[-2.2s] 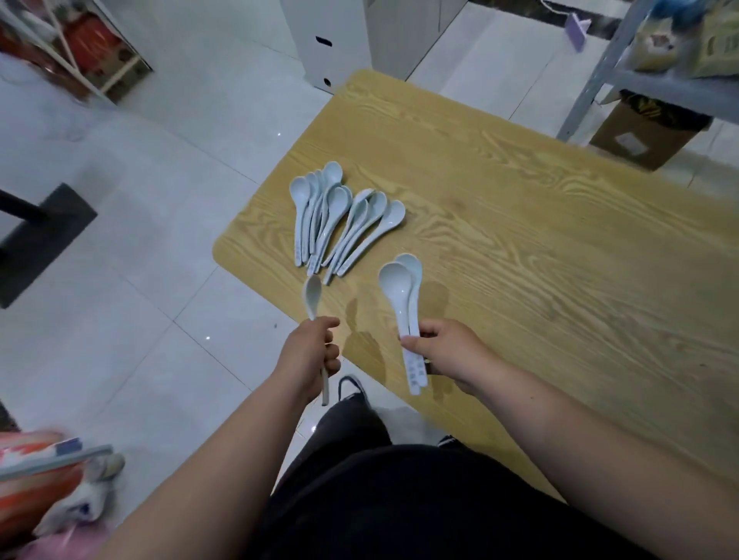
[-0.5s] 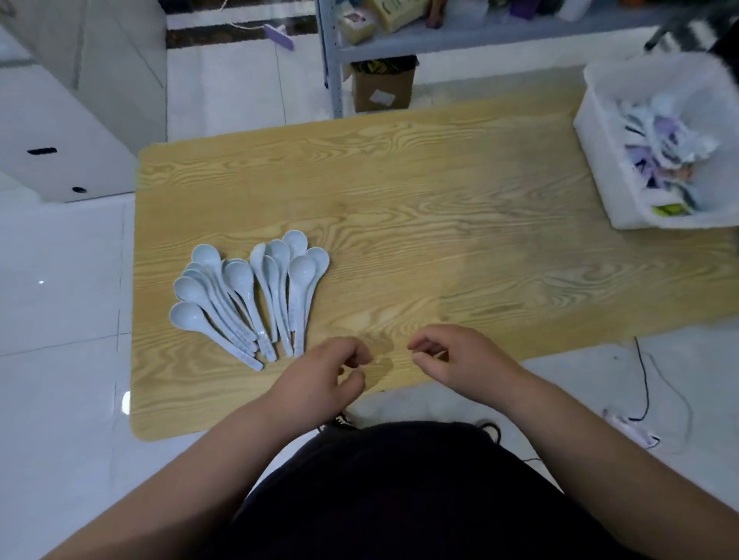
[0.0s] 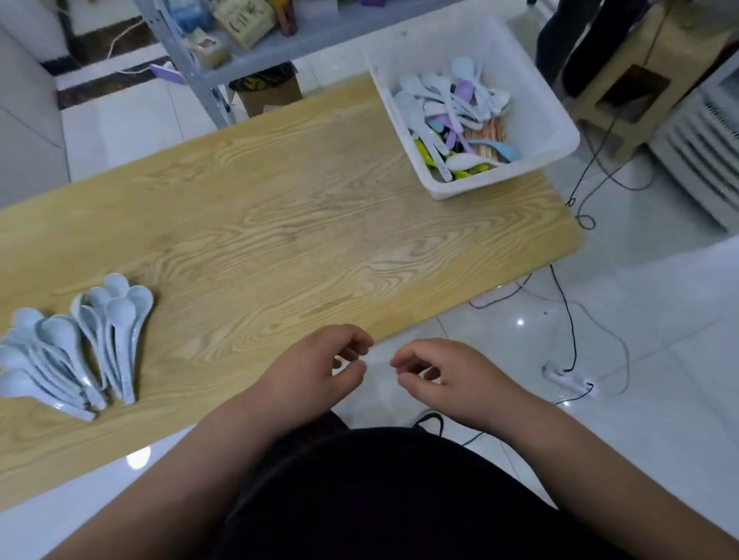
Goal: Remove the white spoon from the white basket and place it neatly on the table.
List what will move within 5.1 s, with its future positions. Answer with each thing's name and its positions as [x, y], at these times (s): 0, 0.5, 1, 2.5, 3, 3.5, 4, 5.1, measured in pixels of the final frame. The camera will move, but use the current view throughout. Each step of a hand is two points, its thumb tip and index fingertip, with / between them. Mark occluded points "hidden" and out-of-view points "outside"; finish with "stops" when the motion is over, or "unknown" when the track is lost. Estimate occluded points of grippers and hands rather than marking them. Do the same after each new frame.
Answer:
pale blue-white soup spoon: hidden hidden [461, 80] [446, 124] [454, 115] [469, 117] [424, 225] [197, 400]
pair of pale blue-white soup spoons: hidden hidden [451, 82] [451, 82] [470, 96] [486, 84] [448, 196] [222, 360]
left hand: [359, 365]/[370, 348] [437, 273]/[450, 261] [485, 171]/[495, 156] [436, 146]/[432, 149] [457, 126]/[451, 133] [475, 121]/[470, 120] [449, 217]/[425, 211] [207, 386]/[204, 386]
right hand: [401, 374]/[391, 367] [472, 258]/[461, 253] [526, 167]/[516, 166] [474, 112]/[468, 106] [480, 111]/[481, 101] [514, 114]/[501, 106] [494, 207]/[474, 204] [211, 357]/[205, 361]

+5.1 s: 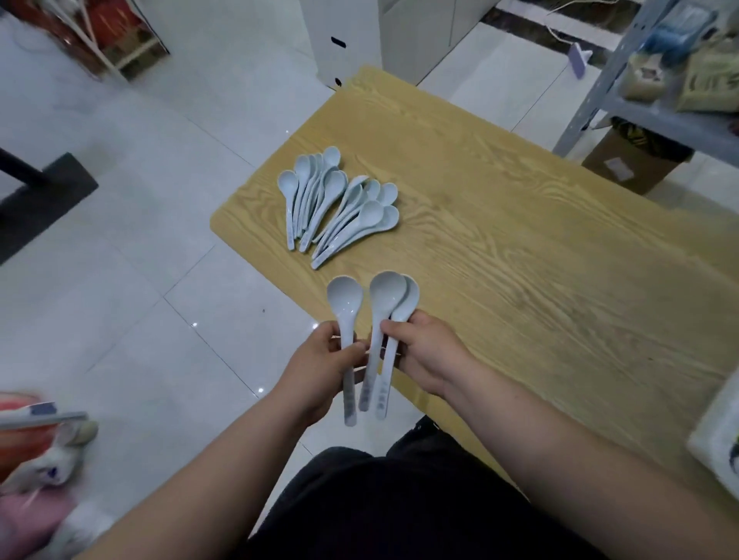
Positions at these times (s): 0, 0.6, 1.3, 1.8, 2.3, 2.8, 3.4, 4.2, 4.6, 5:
pale blue-white soup spoon: [348, 341] [301, 228] [329, 208] [328, 197] stops
pair of pale blue-white soup spoons: [386, 335] [359, 237] [338, 231] [344, 231] stops
left hand: [362, 343]/[359, 336] [294, 233]/[291, 227] [292, 227]/[315, 203] [302, 221]/[322, 210] [373, 365]/[399, 359] [505, 536]/[537, 544] [736, 550]/outside outside outside outside
right hand: [384, 326]/[378, 323] [357, 230]/[353, 221] [329, 222]/[354, 204] [329, 237]/[345, 227] [392, 400]/[398, 388] outside outside outside outside outside

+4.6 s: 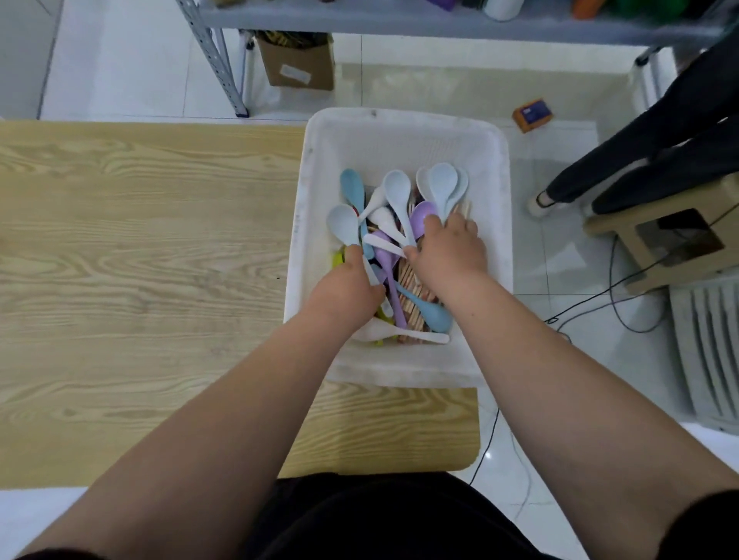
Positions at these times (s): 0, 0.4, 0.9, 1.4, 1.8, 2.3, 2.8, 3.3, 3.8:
pale blue-white soup spoon: [356, 245] [361, 234] [377, 266] [325, 381] [237, 460] outside outside outside outside
pale blue-white soup spoon: [442, 196] [436, 201] [438, 250] [338, 372] [241, 455] outside outside outside outside
pale blue-white soup spoon: [457, 194] [447, 199] [447, 251] [343, 362] [258, 440] outside outside outside outside
left hand: [377, 281]/[359, 257] [375, 277]/[344, 225] [393, 295]/[391, 285] [352, 389]/[351, 367] [283, 460]/[278, 429] outside outside outside outside
right hand: [411, 242]/[432, 228] [440, 242]/[435, 218] [445, 285]/[447, 260] [358, 408]/[353, 381] [290, 470]/[276, 458] outside outside outside outside

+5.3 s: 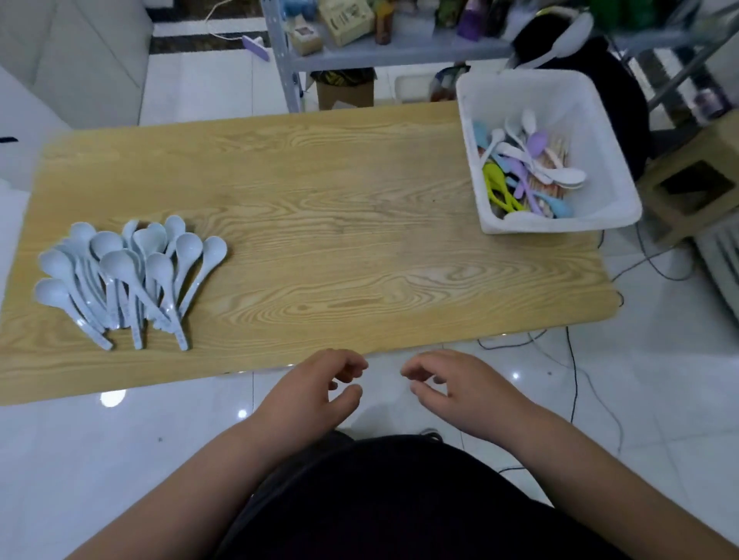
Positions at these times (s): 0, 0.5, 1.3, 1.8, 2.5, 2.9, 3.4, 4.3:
pale blue-white soup spoon: [526, 139] [526, 139] [526, 139] [527, 137] [526, 147] [508, 162] [503, 159] [511, 166]
small white plastic spoon: [541, 214] [541, 214] [541, 214] [541, 214] [541, 214] [529, 217] [532, 161] [535, 179]
small white plastic spoon: [543, 171] [543, 171] [543, 171] [543, 171] [543, 171] [543, 171] [526, 164] [547, 176]
left hand: [355, 388]/[367, 367] [497, 336]/[513, 322] [573, 224]/[578, 211] [534, 166]/[524, 165] [528, 193]/[530, 185] [516, 206]/[517, 201] [513, 203]/[513, 197] [522, 223]/[535, 209]
right hand: [412, 384]/[400, 375] [537, 369]/[523, 359] [598, 199]/[588, 200] [586, 199]/[578, 200] [580, 200]/[574, 201] [545, 220]/[535, 221] [558, 172]/[546, 160] [551, 181]/[543, 188]

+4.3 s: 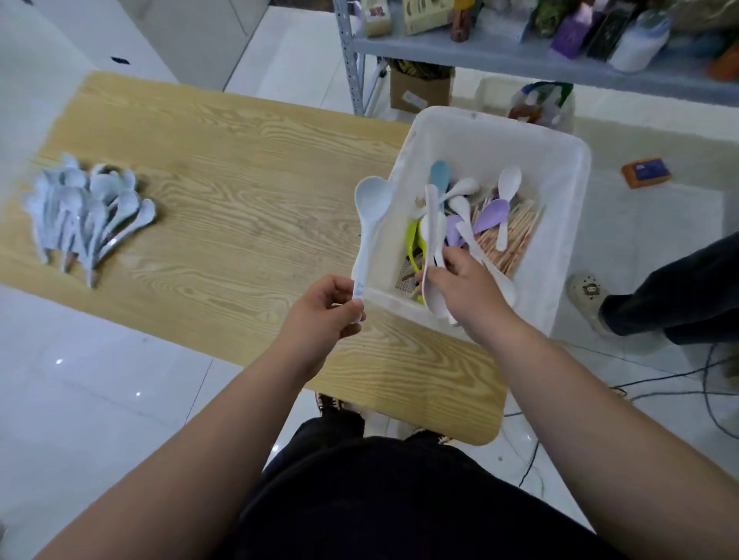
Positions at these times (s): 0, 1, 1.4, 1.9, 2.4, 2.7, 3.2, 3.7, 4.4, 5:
pale blue-white soup spoon: [366, 237] [81, 312] [75, 281] [78, 220] [87, 191] [87, 203] stops
small white plastic spoon: [433, 256] [152, 314] [122, 274] [133, 251] [168, 232] [197, 221] [203, 229] stops
small white plastic spoon: [438, 260] [172, 322] [138, 276] [145, 256] [183, 241] [210, 220] [207, 230] stops
left hand: [358, 303]/[363, 295] [101, 370]/[99, 362] [85, 338]/[90, 315] [84, 269]/[81, 254] [82, 242]/[90, 223] [103, 251]/[126, 236] [117, 261]/[146, 235] [79, 318]/[104, 307] [187, 385]/[219, 369] [369, 309]/[380, 306]
right hand: [431, 268]/[423, 272] [166, 326]/[161, 323] [134, 281]/[126, 284] [149, 262]/[141, 261] [182, 249]/[186, 250] [210, 245]/[222, 233] [199, 255]/[218, 227] [110, 336]/[122, 323] [246, 380]/[250, 370] [388, 368]/[389, 354]

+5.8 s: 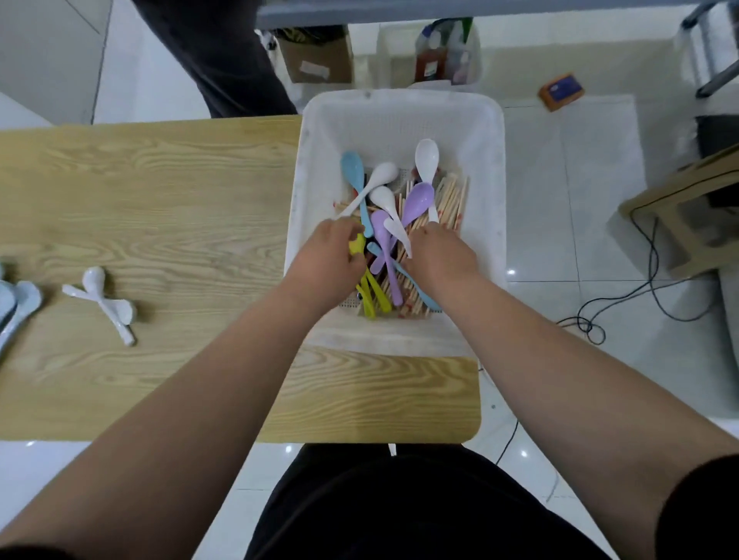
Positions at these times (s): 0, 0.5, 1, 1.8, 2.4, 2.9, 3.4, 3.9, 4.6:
small white plastic spoon: [369, 187] [378, 180] [377, 180] [228, 372] [236, 344] [287, 283] [334, 271] [307, 281] [170, 350]
bunch of small white plastic spoons: [393, 219] [404, 221] [411, 232] [253, 378] [247, 361] [299, 300] [340, 286] [312, 297] [185, 365]
small white plastic spoon: [428, 176] [428, 176] [428, 176] [428, 176] [428, 176] [428, 176] [432, 187] [349, 271] [203, 351]
left hand: [355, 254]/[358, 227] [355, 214]/[348, 190] [352, 210]/[356, 211] [275, 374]/[282, 370] [256, 371]/[277, 366] [314, 315]/[318, 299] [351, 304]/[353, 291] [322, 322]/[331, 301] [202, 375]/[207, 358]
right hand: [415, 249]/[417, 241] [417, 262]/[429, 253] [436, 264]/[428, 262] [320, 395]/[307, 381] [290, 385]/[252, 351] [410, 285]/[400, 256] [423, 236]/[424, 238] [336, 347]/[324, 330] [194, 384]/[184, 351]

